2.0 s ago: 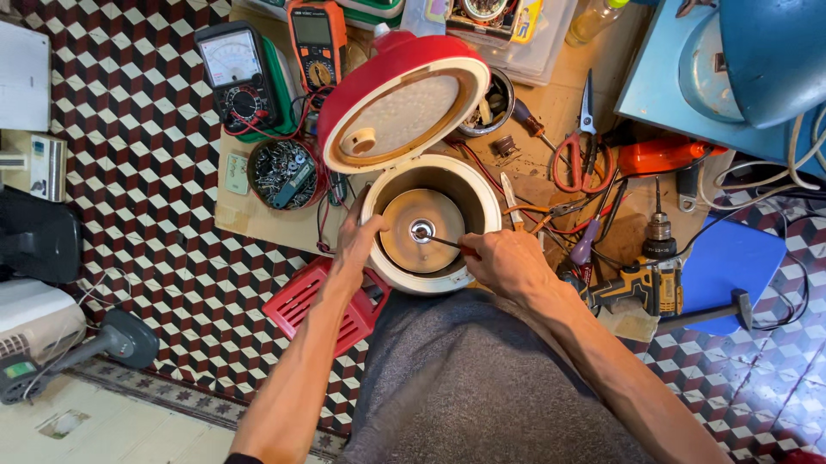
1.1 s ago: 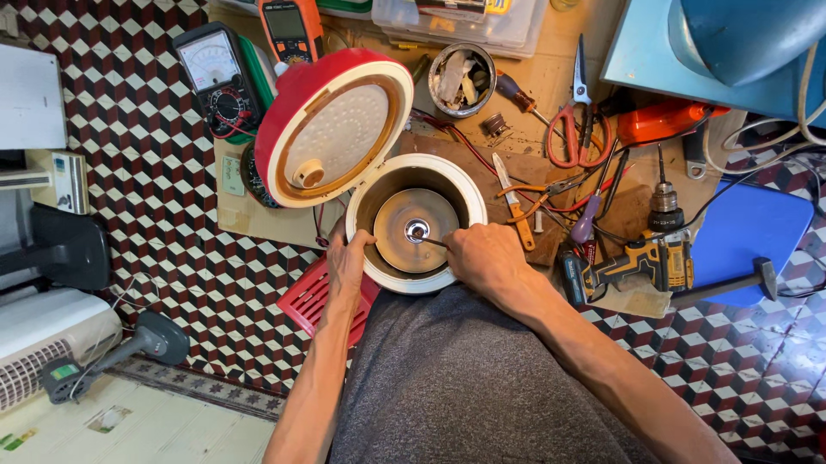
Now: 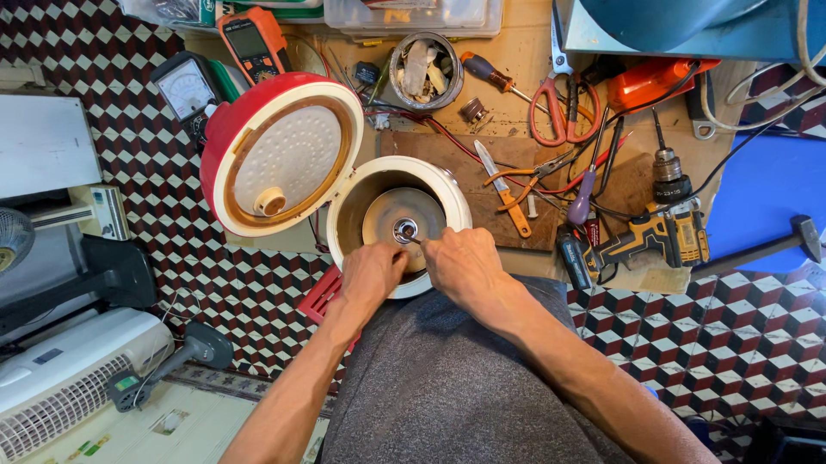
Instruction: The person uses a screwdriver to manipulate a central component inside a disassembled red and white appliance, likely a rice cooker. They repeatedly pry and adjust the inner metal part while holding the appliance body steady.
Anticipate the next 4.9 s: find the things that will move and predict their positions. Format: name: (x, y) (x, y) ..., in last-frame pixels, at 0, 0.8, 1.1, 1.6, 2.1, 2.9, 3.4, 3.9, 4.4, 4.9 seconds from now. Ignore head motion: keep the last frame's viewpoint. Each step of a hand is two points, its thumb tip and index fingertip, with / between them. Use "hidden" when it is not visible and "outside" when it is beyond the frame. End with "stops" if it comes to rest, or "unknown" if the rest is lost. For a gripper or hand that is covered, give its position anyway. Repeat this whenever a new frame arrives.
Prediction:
left hand: (406, 255)/(400, 251) (427, 262)/(432, 237) (428, 261)/(432, 237) (428, 261)/(436, 249) (427, 260)/(435, 246) (428, 265)/(434, 247) (428, 261)/(429, 241) (426, 254)/(425, 233) (424, 256)/(424, 237) (350, 254)/(329, 240)
right hand: (431, 256)/(440, 256) (432, 254)/(439, 248) (428, 259)/(434, 251) (429, 240)/(438, 230) (467, 205)/(484, 173) (433, 275)/(440, 256) (440, 269)/(433, 251) (444, 263)/(431, 242) (443, 255)/(432, 240) (431, 260)/(428, 245)

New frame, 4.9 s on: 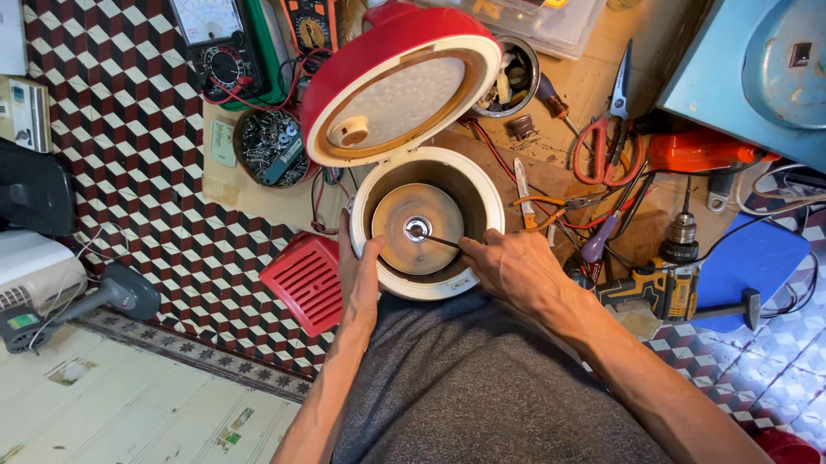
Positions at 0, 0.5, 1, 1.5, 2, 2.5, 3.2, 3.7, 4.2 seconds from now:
long screwdriver with red handle: (462, 247) (455, 259) (452, 261) (452, 267) (453, 262) (447, 264) (494, 251) (512, 208) (522, 192)
left hand: (377, 236)/(345, 211) (372, 252)/(344, 223) (371, 255)/(345, 224) (372, 258)/(345, 227) (374, 257)/(350, 224) (373, 254)/(349, 223) (375, 257)/(349, 222) (376, 255)/(344, 226) (364, 236)/(341, 206)
right hand: (466, 261)/(463, 243) (455, 272)/(458, 255) (453, 275)/(456, 259) (451, 278)/(453, 263) (465, 282)/(456, 254) (447, 273)/(451, 261) (503, 273)/(509, 260) (465, 244)/(505, 238) (489, 234)/(522, 218)

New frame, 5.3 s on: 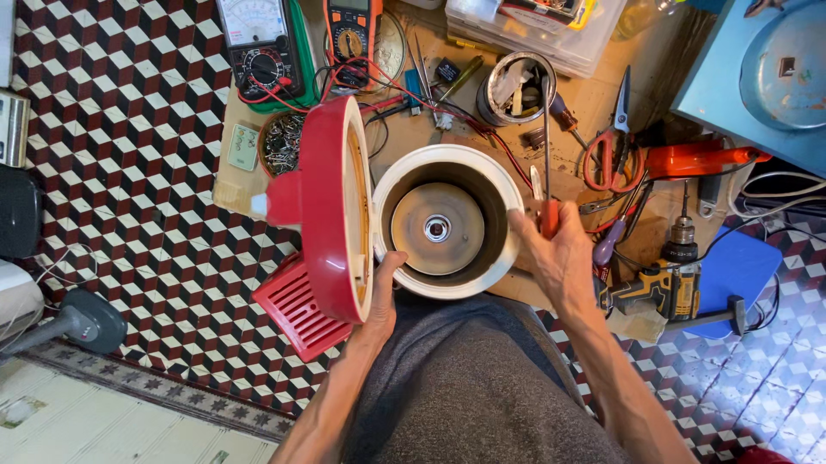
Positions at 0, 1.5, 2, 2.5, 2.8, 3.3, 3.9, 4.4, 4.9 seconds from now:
red and white rice cooker with hinged lid: (436, 222) (450, 204) (463, 225) (459, 205) (463, 212) (455, 207) (444, 205) (449, 204) (442, 205)
long screwdriver with red handle: (549, 174) (506, 120) (451, 153) (570, 173) (521, 309) (520, 275) (520, 268) (498, 266) (470, 248)
left hand: (400, 255)/(386, 233) (359, 299)/(386, 284) (429, 208)/(387, 127) (404, 221)/(363, 177) (422, 241)/(375, 209) (429, 249)/(412, 239) (425, 259)/(400, 244) (428, 259)/(417, 250) (425, 262)/(419, 252)
right hand: (514, 213)/(537, 217) (516, 187)/(540, 164) (494, 196)/(503, 157) (567, 230)/(596, 210) (530, 363)/(542, 317) (527, 309)/(528, 279) (526, 302)/(533, 279) (505, 294)/(511, 275) (474, 267)/(480, 261)

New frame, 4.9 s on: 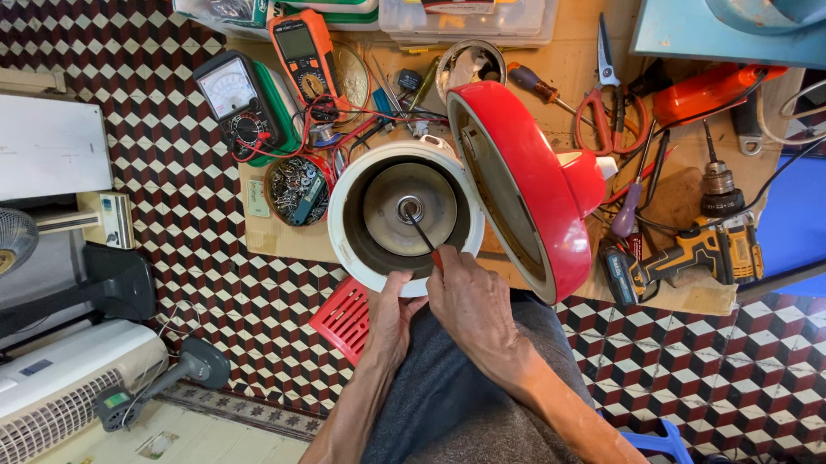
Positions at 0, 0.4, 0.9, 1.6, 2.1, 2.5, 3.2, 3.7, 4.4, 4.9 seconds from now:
red and white rice cooker with hinged lid: (416, 215) (418, 215) (416, 212) (417, 214) (421, 214) (419, 216) (428, 211) (444, 196) (455, 222) (442, 234)
long screwdriver with red handle: (432, 250) (430, 250) (429, 246) (428, 249) (444, 249) (441, 251) (447, 251) (526, 280) (517, 217) (518, 259)
left hand: (405, 272)/(407, 264) (407, 271)/(402, 258) (404, 269)/(403, 257) (404, 270)/(399, 256) (405, 267)/(404, 256) (404, 267)/(418, 261) (409, 265)/(412, 255) (403, 244)/(404, 236) (396, 216)/(401, 207) (404, 199)/(395, 168)
right hand: (438, 268)/(447, 262) (436, 269)/(447, 263) (430, 267)/(441, 259) (431, 264)/(442, 262) (451, 264)/(461, 262) (449, 272)/(457, 274) (455, 267)/(463, 256) (579, 354)/(576, 296) (537, 235)/(533, 215) (495, 274)/(489, 258)

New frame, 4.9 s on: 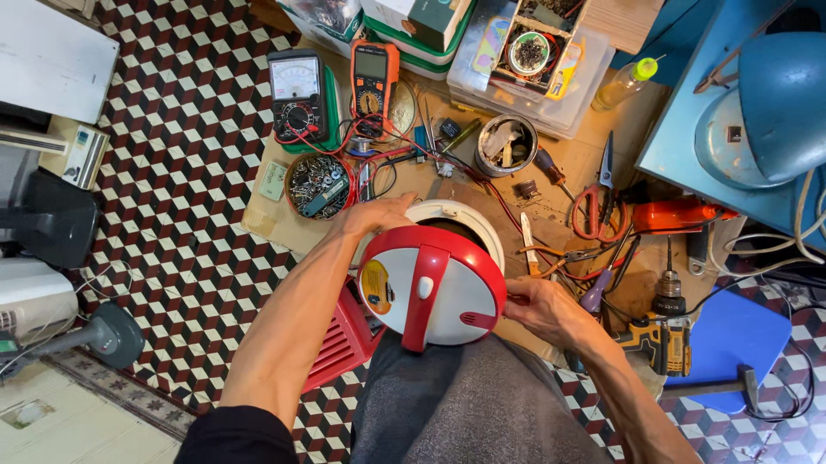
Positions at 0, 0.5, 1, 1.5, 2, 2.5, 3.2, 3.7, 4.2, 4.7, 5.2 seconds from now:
red and white rice cooker with hinged lid: (441, 268) (460, 245) (474, 259) (462, 258) (470, 267) (465, 270) (448, 274) (446, 272) (451, 265) (452, 269) (444, 265)
long screwdriver with red handle: (514, 298) (534, 300) (538, 316) (515, 287) (499, 289) (498, 289) (489, 293) (487, 291) (515, 283) (534, 242) (540, 238)
left hand: (421, 228)/(415, 202) (451, 210)/(445, 185) (424, 222)/(419, 261) (324, 261)/(375, 310) (316, 248)/(373, 300) (301, 277)/(363, 320) (302, 288)/(365, 327) (303, 288)/(364, 328) (298, 289)/(357, 328) (280, 314)/(351, 339) (283, 329)/(357, 353)
right hand: (493, 305)/(487, 292) (510, 306)/(502, 295) (517, 319)/(507, 303) (525, 309)/(524, 290) (504, 304)/(503, 286) (502, 300)/(501, 287) (493, 305)/(494, 291) (491, 301)/(494, 292) (532, 303)/(532, 288) (556, 264)/(564, 251) (620, 286)/(616, 280)

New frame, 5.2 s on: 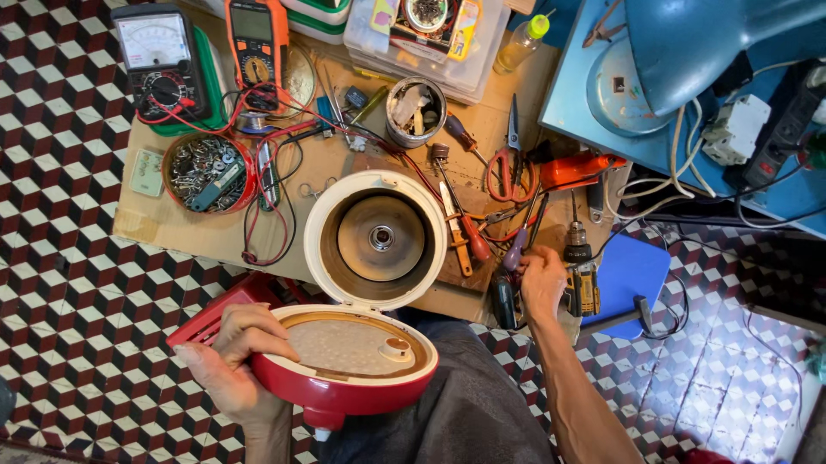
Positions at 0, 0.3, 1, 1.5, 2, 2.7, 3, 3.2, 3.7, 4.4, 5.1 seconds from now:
red and white rice cooker with hinged lid: (373, 251) (378, 254) (357, 281) (368, 283) (359, 285) stops
orange-handled pliers: (488, 220) (488, 220) (496, 218) (492, 233) (399, 252) (397, 253) (399, 254) (400, 254) (401, 253) (409, 263) (400, 270)
left hand: (187, 353)/(286, 362) (184, 360)/(280, 373) (240, 354)/(312, 366) (297, 335)/(329, 338) (295, 335)/(336, 339) (294, 332)/(339, 335) (292, 333)/(341, 334) (287, 335)/(338, 334) (285, 333)/(334, 336) (280, 331)/(333, 337) (289, 330)/(338, 337)
right hand: (534, 250)/(530, 245) (517, 258)/(516, 251) (506, 193)/(505, 203) (485, 205)/(490, 192) (412, 243)/(423, 242) (405, 241)/(422, 255) (408, 239)/(423, 254) (409, 241)/(420, 258) (405, 239)/(416, 254) (398, 246)/(412, 255) (392, 254)/(410, 266)

